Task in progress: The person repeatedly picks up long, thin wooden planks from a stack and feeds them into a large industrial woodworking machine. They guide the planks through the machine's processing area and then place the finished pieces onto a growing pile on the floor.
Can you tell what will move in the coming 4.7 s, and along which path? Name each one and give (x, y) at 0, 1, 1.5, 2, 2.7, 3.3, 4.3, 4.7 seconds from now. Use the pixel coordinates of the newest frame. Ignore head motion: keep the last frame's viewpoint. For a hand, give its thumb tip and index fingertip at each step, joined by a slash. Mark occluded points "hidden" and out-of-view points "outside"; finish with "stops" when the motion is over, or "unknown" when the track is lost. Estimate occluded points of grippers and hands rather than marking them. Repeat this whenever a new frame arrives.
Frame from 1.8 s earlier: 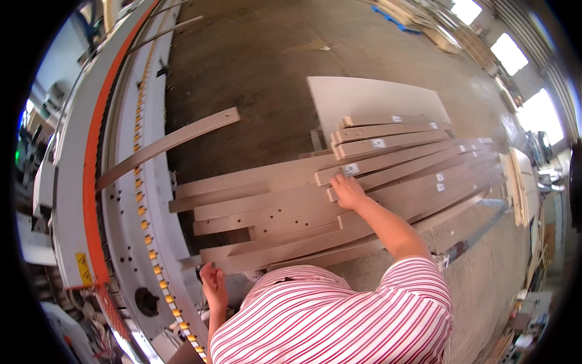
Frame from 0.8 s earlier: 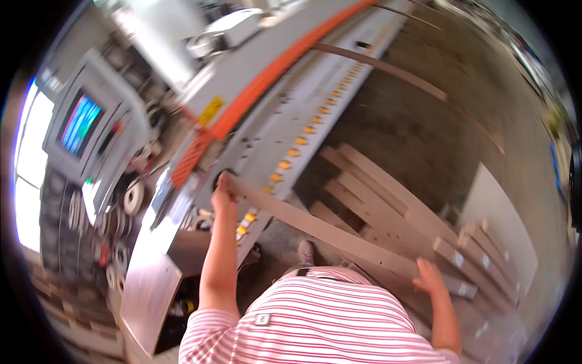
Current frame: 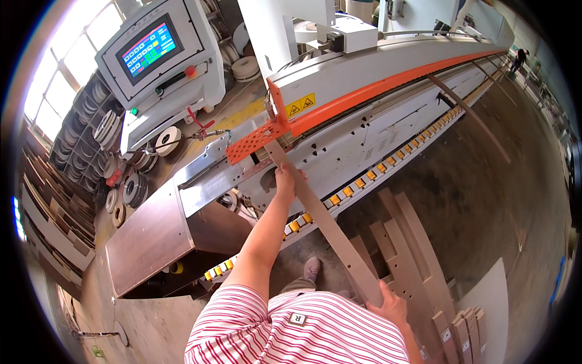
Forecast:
long thin wooden plank: (338, 241) (391, 235) (506, 130) stops
thin labeled wooden plank: (446, 339) (446, 351) (446, 358) (399, 308) (337, 248) (332, 235) (380, 212) (479, 151)
left hand: (283, 162)/(290, 167) (323, 142)/(327, 143) (337, 219)/(340, 219) (346, 234)/(345, 231) (292, 168)/(286, 170) (282, 160)/(289, 164) (312, 139)/(318, 141) (320, 186)/(318, 175)
right hand: (368, 305)/(382, 280) (404, 268)/(419, 245) (425, 330)/(434, 321) (378, 302)/(390, 286) (372, 295)/(377, 298) (367, 275)/(373, 283) (402, 250)/(410, 239) (402, 346)/(417, 342)

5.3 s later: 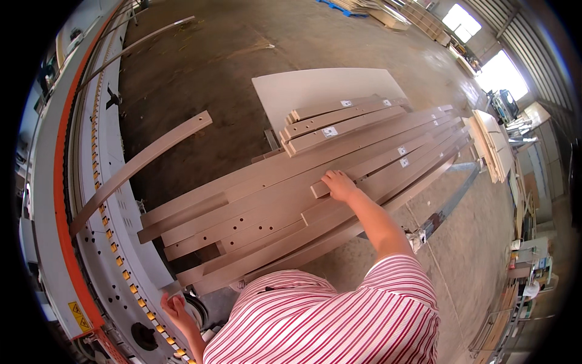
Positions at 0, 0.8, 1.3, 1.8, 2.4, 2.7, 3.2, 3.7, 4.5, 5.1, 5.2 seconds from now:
thin labeled wooden plank: (377, 164) (205, 289) (172, 318) (161, 321) (150, 305) (136, 281) (125, 48) stops
long thin wooden plank: (387, 180) hidden hidden hidden hidden hidden (373, 184) (378, 170) (264, 255) (196, 290) (192, 291)
left hand: (175, 298)/(168, 293) (140, 332)/(143, 329) (132, 325)/(135, 325) (127, 330)/(130, 323) (119, 320)/(123, 312) (105, 304)/(107, 295) (143, 301)/(136, 298) (183, 286)/(181, 281) (160, 295)/(159, 291) (128, 316)/(131, 318) (128, 317)/(133, 321)
right hand: (328, 195)/(324, 181) (280, 235)/(261, 226) (223, 275)/(233, 263) (202, 283)/(214, 272) (193, 266)/(206, 258) (173, 247)/(177, 238) (312, 224)/(316, 211) (323, 205)/(319, 193) (227, 285)/(204, 267) (273, 255)/(275, 246) (262, 258)/(270, 246)

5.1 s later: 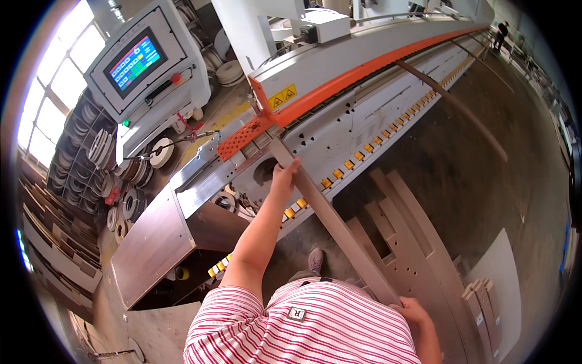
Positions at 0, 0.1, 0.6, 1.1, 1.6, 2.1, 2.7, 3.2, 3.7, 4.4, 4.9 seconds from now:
long thin wooden plank: (346, 238) (340, 234) (332, 226) (333, 216) (350, 203) (454, 255) (484, 88) stops
wooden plank with drilled holes: hidden hidden hidden hidden hidden hidden (490, 322) (486, 326) (479, 338) (447, 307) (406, 278)
thin labeled wooden plank: hidden hidden hidden hidden hidden hidden (485, 332) (481, 334) (472, 345) (464, 346) (464, 346)
left hand: (296, 159)/(292, 161) (293, 158)/(286, 161) (277, 152)/(279, 157) (273, 150)/(281, 155) (294, 139)/(302, 146) (304, 138)/(304, 140) (298, 178)/(296, 171) (285, 193)/(284, 187) (290, 197)/(291, 193) (302, 212)/(302, 210) (352, 250)/(353, 248)
right hand: (390, 307)/(394, 306) (386, 298)/(392, 301) (370, 262)/(375, 268) (374, 257)/(380, 264) (390, 244)/(394, 252) (419, 227)/(425, 223) (468, 285)/(481, 282) (471, 291)/(475, 294) (460, 301)/(458, 308) (406, 284)/(421, 272) (397, 286)/(407, 271)

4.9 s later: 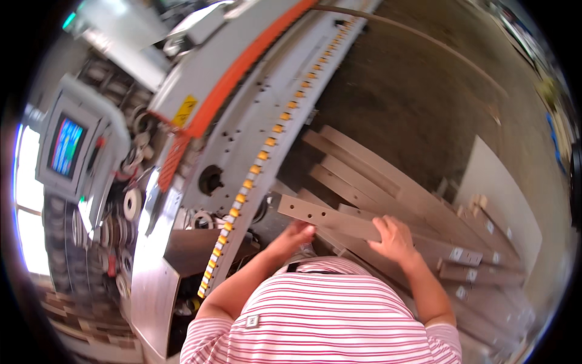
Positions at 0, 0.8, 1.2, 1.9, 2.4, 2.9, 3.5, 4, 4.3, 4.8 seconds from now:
wooden plank with drilled holes: (377, 231) (290, 202) (292, 203) (306, 170) (374, 25) stops
thin labeled wooden plank: (400, 227) (400, 227) (400, 227) (415, 233) (422, 236) (359, 222) (269, 207) (252, 199) (249, 194) (272, 165)
left hand: (307, 223)/(311, 220) (207, 165)/(215, 164) (203, 164)/(214, 162) (219, 131)/(232, 130) (255, 170)/(253, 164) (265, 194)/(268, 192) (215, 166)/(216, 166) (204, 163)/(213, 162) (202, 162)/(214, 161) (220, 136)/(233, 135)
right hand: (372, 241)/(376, 223) (337, 250)/(336, 220) (335, 248)/(333, 219) (351, 212)/(350, 183) (413, 242)/(416, 227) (379, 232)/(381, 215) (346, 231)/(357, 233) (305, 213)/(320, 216) (306, 211)/(320, 216) (323, 182)/(335, 187)

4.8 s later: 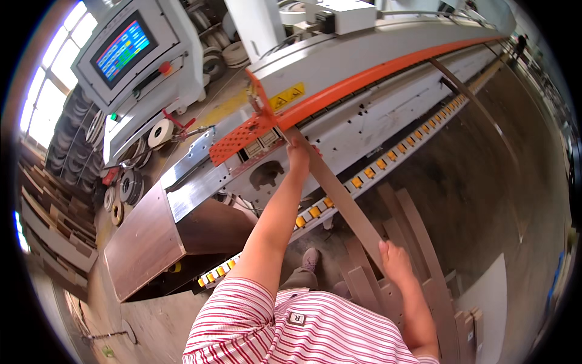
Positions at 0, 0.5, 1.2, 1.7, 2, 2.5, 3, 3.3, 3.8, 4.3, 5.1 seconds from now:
thin labeled wooden plank: (347, 207) (507, 109) stops
thin labeled wooden plank: outside outside (430, 347) (357, 290) (325, 262) (314, 249) (323, 224) (367, 204) (483, 144) stops
thin labeled wooden plank: hidden hidden outside outside outside hidden hidden hidden outside outside (332, 287)
left hand: (294, 136)/(307, 141) (307, 184)/(301, 169) (372, 286)/(374, 282) (271, 178)/(275, 178) (275, 165)/(280, 166) (267, 154)/(275, 158) (276, 147)/(284, 153) (303, 129)/(307, 132) (306, 180)/(306, 172) (373, 274)/(375, 272) (282, 167)/(283, 168)
right hand: (381, 244)/(386, 251) (423, 325)/(432, 315) (390, 317)/(402, 306) (387, 322)/(400, 306) (360, 299)/(373, 276) (346, 288)/(359, 261) (357, 279)/(369, 252) (380, 259)/(392, 232) (428, 346)/(438, 337) (386, 311)/(399, 298) (369, 303)/(369, 299)

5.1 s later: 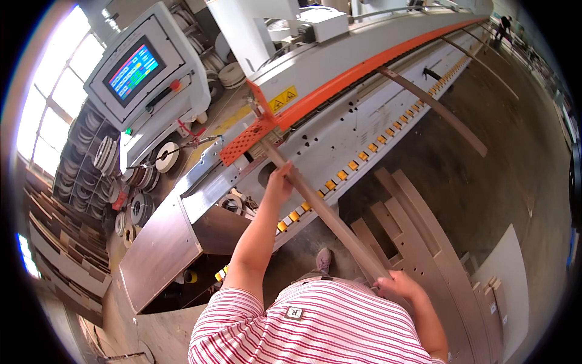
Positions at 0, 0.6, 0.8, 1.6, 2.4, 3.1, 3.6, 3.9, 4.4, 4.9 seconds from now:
thin labeled wooden plank: (332, 221) (322, 208) (323, 208) (353, 187) (473, 97) stops
very long wooden plank: hidden hidden hidden hidden (414, 320) (406, 296) (374, 272) (370, 274) (429, 348) (376, 281)
left hand: (288, 161)/(290, 163) (272, 155)/(281, 158) (273, 154)/(282, 157) (296, 128)/(305, 132) (354, 253)/(351, 247) (350, 208)/(348, 205) (297, 157)/(295, 162) (288, 154)/(284, 152) (290, 171)/(287, 161) (276, 165)/(280, 165)
right hand: (381, 280)/(381, 278) (360, 243)/(369, 251) (362, 242)/(370, 250) (391, 214)/(395, 214) (384, 295)/(397, 286) (394, 309)/(410, 293) (408, 339)/(420, 332) (398, 324)/(405, 315) (388, 331)/(398, 320) (394, 324)/(405, 314)

